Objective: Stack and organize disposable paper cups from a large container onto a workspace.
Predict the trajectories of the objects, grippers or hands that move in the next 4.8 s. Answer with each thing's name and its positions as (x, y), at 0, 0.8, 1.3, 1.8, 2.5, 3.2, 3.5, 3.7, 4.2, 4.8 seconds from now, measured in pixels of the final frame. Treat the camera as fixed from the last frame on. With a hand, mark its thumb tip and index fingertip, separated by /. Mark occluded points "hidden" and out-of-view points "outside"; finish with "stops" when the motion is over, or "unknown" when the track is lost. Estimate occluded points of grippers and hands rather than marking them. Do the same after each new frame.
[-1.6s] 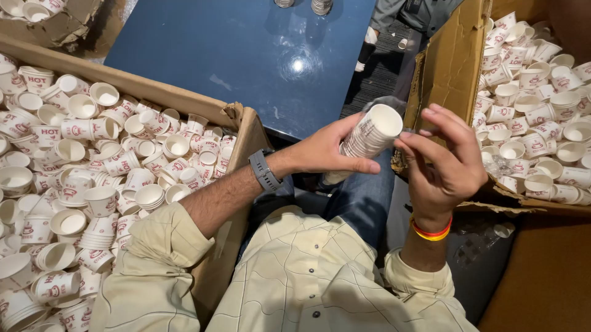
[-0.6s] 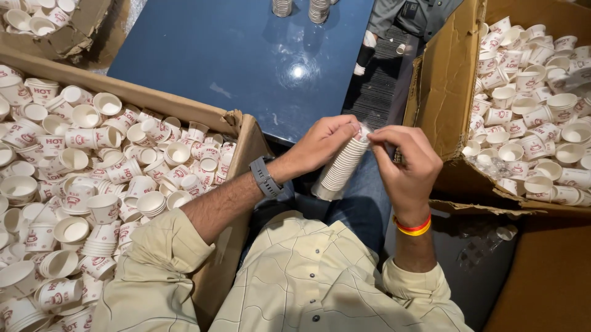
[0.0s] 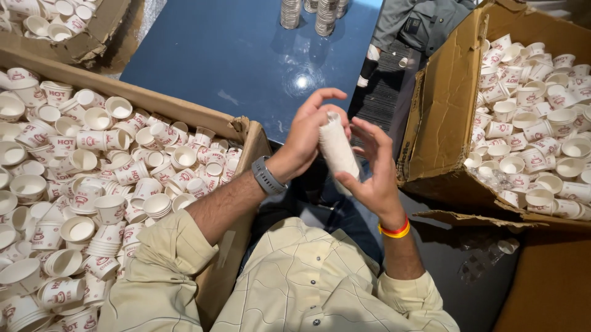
plastic-wrapped stack of paper cups: (338, 152) (322, 53) (314, 16) (307, 19) stops
white paper cup: hidden hidden hidden hidden hidden (280, 153) (311, 118) (308, 119) (296, 124) hidden
white paper cup: hidden hidden hidden hidden hidden (265, 162) (267, 163) (267, 160) (305, 110) (292, 116)
left hand: (333, 117)/(344, 95) (337, 106)/(334, 96) (339, 154)/(334, 142) (174, 186)/(164, 163) (127, 142)/(102, 118) (277, 175)/(263, 133) (282, 171)/(266, 136) (280, 169)/(264, 133) (211, 135)/(204, 118) (156, 142)/(148, 121)
right hand: (335, 173)/(363, 124) (311, 69)/(330, 50) (304, 38)/(316, 40) (311, 52)/(311, 36) (298, 103)/(298, 93) (298, 148)/(295, 143) (316, 126)/(318, 118) (304, 140)/(308, 120) (312, 123)/(310, 114) (289, 146)/(288, 128)

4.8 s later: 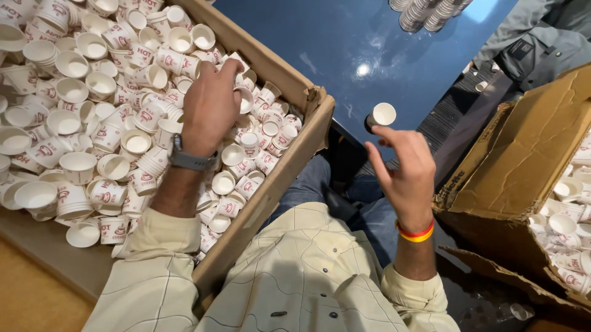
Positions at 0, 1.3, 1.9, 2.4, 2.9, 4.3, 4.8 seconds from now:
white paper cup: hidden hidden (408, 110) (389, 118) (389, 118) hidden hidden
white paper cup: hidden hidden hidden hidden hidden (402, 112) (392, 118)
left hand: (237, 91)/(238, 68) (342, 146)/(357, 120) (351, 161)/(357, 138) (352, 148)/(358, 136) (351, 150)/(357, 135) (350, 153)/(355, 129) (352, 152)/(357, 134)
right hand: (367, 145)/(377, 128) (349, 160)/(348, 151) (406, 126)/(414, 118) (361, 169)/(367, 150) (419, 132)/(424, 126) (408, 127)/(413, 118) (360, 168)/(363, 154)

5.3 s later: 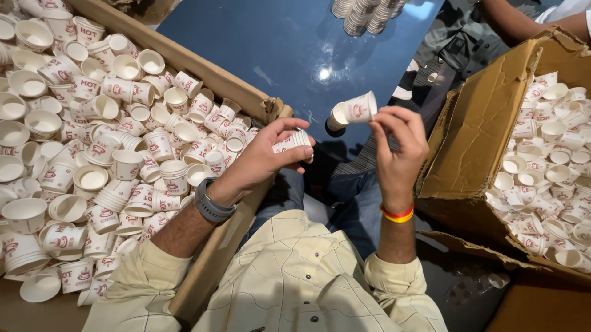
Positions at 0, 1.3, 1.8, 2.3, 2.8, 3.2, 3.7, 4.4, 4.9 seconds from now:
short stack of nested paper cups: (292, 145) (294, 150) (294, 151) (296, 152) (297, 159) (297, 168) (298, 171) (293, 153) (284, 150)
white paper cup: hidden (357, 107) (341, 111) (341, 112) (340, 113) (338, 112) (340, 112) (337, 105) hidden
left hand: (307, 150)/(309, 128) (310, 156)/(313, 137) (310, 158)/(313, 138) (311, 162)/(314, 141) (311, 171)/(316, 151) (313, 187)/(316, 162) (313, 188)/(316, 163) (306, 165)/(311, 140) (299, 156)/(305, 136)
right hand: (371, 121)/(375, 114) (359, 120)/(362, 110) (324, 125)/(336, 109) (326, 122)/(341, 106) (323, 124)/(357, 94) (322, 122)/(354, 93) (321, 123)/(355, 93) (309, 165)/(320, 143) (353, 126)/(357, 118)

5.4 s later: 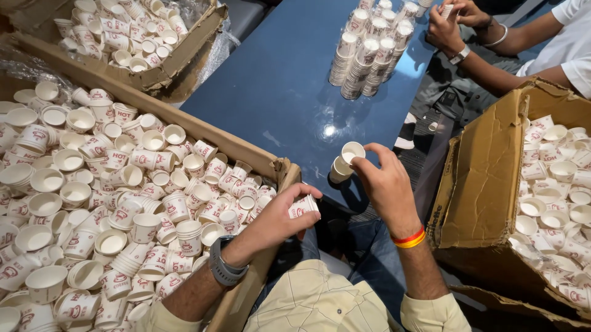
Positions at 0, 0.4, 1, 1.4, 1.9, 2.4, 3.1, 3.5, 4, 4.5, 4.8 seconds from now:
short stack of nested paper cups: (304, 208) (306, 206) (310, 200) (311, 197) (312, 199) (311, 196) (309, 196) (314, 196) hidden hidden hidden
white paper cup: hidden hidden (360, 144) (347, 159) (343, 163) (343, 163) (343, 163) hidden hidden hidden hidden
white paper cup: hidden hidden hidden hidden hidden hidden (356, 156) (344, 165) (344, 165) hidden hidden
white paper cup: hidden hidden hidden hidden hidden hidden hidden hidden (354, 150) (344, 160) (343, 162)
left hand: (318, 216)/(320, 198) (321, 213)/(322, 191) (318, 202)/(322, 186) (318, 199)/(323, 184) (313, 192)/(325, 185) (313, 190)/(321, 179) (311, 198)/(322, 180) (307, 193)/(316, 177) (217, 161)/(199, 146) (209, 176)/(200, 174) (193, 165)/(181, 163)
right hand: (356, 170)/(356, 159) (350, 171)/(351, 161) (356, 157)/(362, 150) (345, 171)/(351, 161) (325, 212)/(325, 195) (325, 210)/(323, 201) (368, 171)/(364, 159) (333, 204)/(334, 178) (362, 165)/(361, 153) (353, 172)/(349, 163) (344, 180)/(354, 155)

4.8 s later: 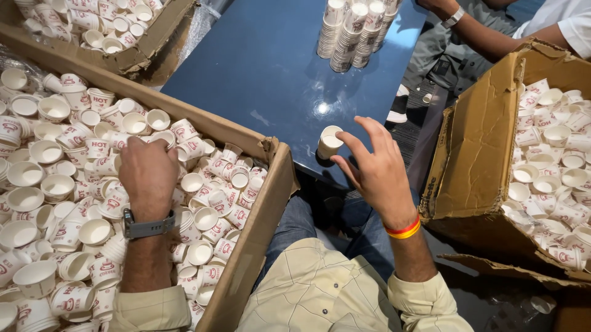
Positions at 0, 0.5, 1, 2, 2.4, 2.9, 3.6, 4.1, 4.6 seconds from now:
white paper cup: hidden (207, 149) (300, 197) (332, 137) (332, 137) hidden hidden hidden hidden
white paper cup: hidden hidden hidden (304, 198) (354, 125) (333, 136) (330, 141) hidden hidden
white paper cup: hidden hidden hidden hidden hidden hidden (302, 197) (345, 129) (331, 140)
white paper cup: hidden hidden hidden hidden hidden hidden (294, 204) (299, 192) (310, 177)
left hand: (174, 152)/(162, 150) (222, 160)/(210, 146) (304, 214)/(300, 164) (314, 216)/(297, 155) (214, 139)/(208, 129) (219, 184)/(205, 163) (311, 215)/(311, 178) (311, 204)/(307, 170) (299, 191)/(297, 160)
right hand: (333, 159)/(342, 132) (307, 202)/(314, 182) (318, 213)/(312, 203) (317, 219)/(312, 193) (359, 142)/(359, 130) (339, 161)/(342, 133) (323, 207)/(318, 199) (350, 145)/(351, 134) (320, 192)/(326, 180)

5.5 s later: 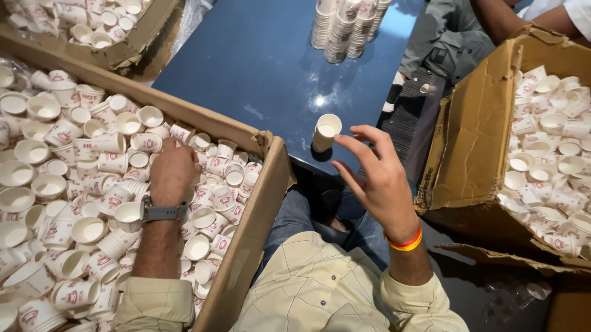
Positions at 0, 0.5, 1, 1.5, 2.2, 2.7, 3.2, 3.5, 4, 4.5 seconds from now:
few nested paper cups: hidden hidden hidden (239, 179) (276, 179) (274, 183) (291, 196) (283, 185) (291, 183) (293, 183)
white paper cup: hidden hidden hidden hidden hidden hidden hidden (339, 146) (331, 116) (326, 124)
left hand: (200, 168)/(195, 159) (180, 157)/(159, 129) (171, 148)/(160, 131) (230, 150)/(233, 133) (263, 153)/(262, 155) (209, 154)/(186, 145) (307, 208)/(310, 171) (304, 199)/(303, 164) (311, 204)/(305, 170) (303, 191)/(297, 164)
right hand: (334, 164)/(338, 137) (325, 187)/(329, 162) (321, 190)/(324, 166) (241, 207)/(243, 171) (269, 194)/(279, 174) (279, 202)/(274, 188) (308, 212)/(307, 201) (349, 161)/(350, 155) (346, 132)/(342, 118) (309, 199)/(307, 189)

